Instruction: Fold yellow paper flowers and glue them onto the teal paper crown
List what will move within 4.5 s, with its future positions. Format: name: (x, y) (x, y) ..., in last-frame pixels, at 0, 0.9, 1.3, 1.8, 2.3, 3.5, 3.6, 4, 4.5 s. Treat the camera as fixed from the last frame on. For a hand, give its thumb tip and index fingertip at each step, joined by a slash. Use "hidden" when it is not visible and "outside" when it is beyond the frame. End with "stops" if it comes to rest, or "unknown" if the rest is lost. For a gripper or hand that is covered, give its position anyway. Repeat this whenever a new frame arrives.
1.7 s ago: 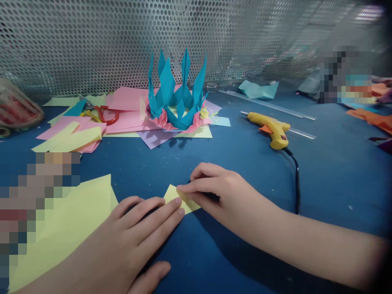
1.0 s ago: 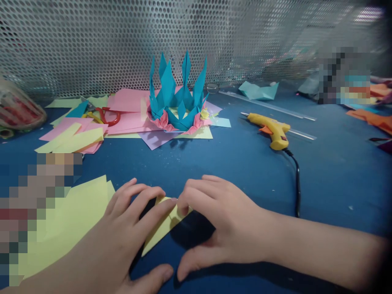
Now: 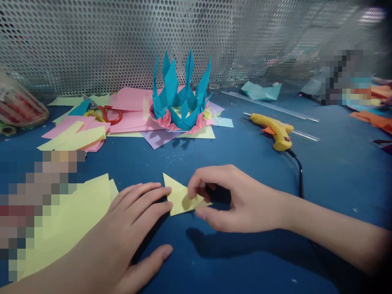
small folded yellow paper: (181, 198) (179, 193) (178, 193) (178, 193) (179, 195) (179, 195) (179, 196) (180, 191) (185, 190)
left hand: (161, 235)/(175, 211) (158, 235)/(185, 208) (159, 235)/(184, 208) (159, 236)/(186, 208) (158, 234)/(185, 210) (157, 237)/(187, 211) (157, 237)/(188, 211) (158, 238)/(191, 210) (158, 238)/(196, 215)
right hand: (198, 211)/(194, 205) (195, 192)/(184, 203) (194, 206)/(182, 210) (196, 206)/(186, 210) (197, 212)/(185, 215) (214, 206)/(185, 210) (214, 206)/(181, 201) (213, 212)/(188, 207) (214, 199)/(217, 216)

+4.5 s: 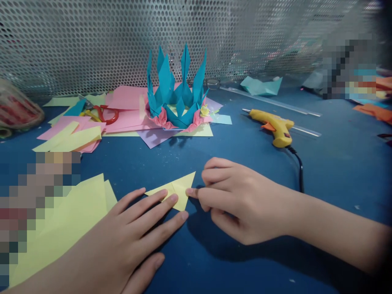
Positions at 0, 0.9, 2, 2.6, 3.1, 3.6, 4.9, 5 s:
small folded yellow paper: (180, 190) (179, 190) (182, 208) stops
left hand: (153, 239)/(191, 216) (145, 233)/(181, 211) (152, 248)/(191, 221) (154, 250)/(194, 224) (151, 249)/(197, 233) (155, 250)/(196, 226) (168, 265)/(197, 227) (168, 264)/(198, 226)
right hand: (209, 200)/(213, 216) (183, 204)/(173, 179) (216, 201)/(195, 227) (187, 194)/(172, 189) (189, 192)/(177, 196) (185, 190)/(174, 200) (191, 189)/(183, 194) (193, 188)/(186, 194)

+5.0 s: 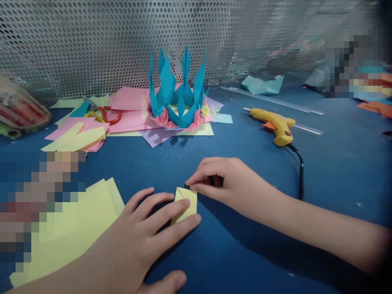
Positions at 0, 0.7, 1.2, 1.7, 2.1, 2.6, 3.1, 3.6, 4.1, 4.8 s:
small folded yellow paper: (186, 204) (186, 209) (184, 195) (188, 197) (187, 199) (184, 204) stops
left hand: (170, 257)/(199, 221) (172, 255)/(182, 199) (165, 236)/(178, 208) (161, 238)/(184, 208) (160, 237)/(185, 212) (164, 247)/(186, 217) (164, 247)/(190, 213) (163, 245)/(189, 219) stops
right hand: (194, 185)/(188, 191) (177, 275)/(188, 204) (199, 195)/(186, 186) (195, 195)/(187, 177) (202, 194)/(177, 182) (198, 198)/(186, 213) (195, 212)/(193, 219) (202, 218)/(188, 221) (201, 206)/(191, 214) (195, 209)/(189, 213)

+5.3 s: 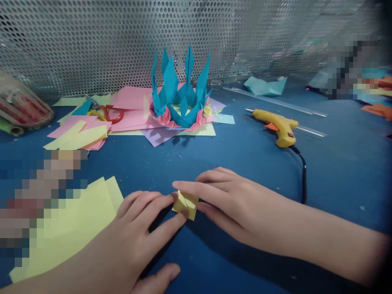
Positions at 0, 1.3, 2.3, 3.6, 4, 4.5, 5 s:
small folded yellow paper: (186, 204) (186, 219) (186, 183) (183, 175) stops
left hand: (163, 246)/(191, 216) (165, 224)/(176, 229) (186, 177)/(175, 170) (179, 184)/(177, 162) (182, 190)/(179, 167) (184, 193)/(182, 166) (181, 189)/(179, 165)
right hand: (198, 200)/(173, 186) (186, 217)/(183, 217) (201, 191)/(189, 193) (184, 189)/(189, 184) (182, 193)/(186, 192) (184, 198)/(186, 192) (175, 199)/(189, 186)

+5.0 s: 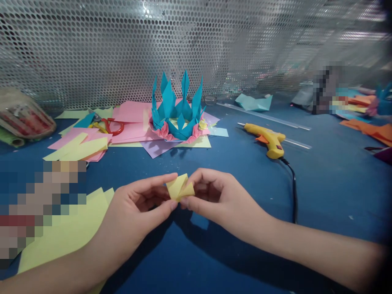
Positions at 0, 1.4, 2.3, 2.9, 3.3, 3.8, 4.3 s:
small folded yellow paper: (181, 188) (181, 188) (181, 189) (178, 195) (175, 194) (172, 199) (177, 191)
left hand: (180, 200)/(178, 176) (180, 198)/(179, 178) (180, 201)/(179, 178) (179, 197)/(169, 192) (177, 199)/(167, 181) (181, 208)/(171, 201) (182, 195)/(175, 187)
right hand: (174, 210)/(187, 197) (174, 205)/(189, 202) (175, 207)/(206, 189) (177, 216)/(191, 185) (181, 204)/(182, 187) (176, 217)/(185, 199) (178, 207)/(187, 187)

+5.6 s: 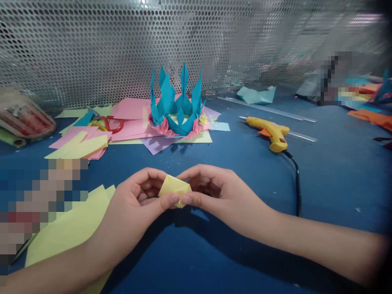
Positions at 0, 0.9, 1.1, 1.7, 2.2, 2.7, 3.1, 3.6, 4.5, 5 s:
small folded yellow paper: (175, 189) (171, 195) (174, 204) (175, 194) (181, 197) (181, 200) (181, 200) (176, 204) (175, 198) (178, 193)
left hand: (183, 191)/(171, 186) (181, 193)/(177, 197) (185, 196)/(185, 196) (175, 187)/(171, 190) (180, 193)/(176, 186) (184, 194)/(177, 196) (183, 194)/(176, 194) (188, 203)/(181, 199) (184, 193)/(172, 202) (184, 200)/(177, 201)
right hand: (173, 199)/(175, 189) (177, 192)/(182, 197) (181, 192)/(184, 202) (176, 200)/(178, 196) (180, 191)/(185, 184) (181, 193)/(183, 186) (181, 193)/(183, 186) (177, 209)/(180, 197) (176, 200)/(184, 204) (176, 192)/(191, 201)

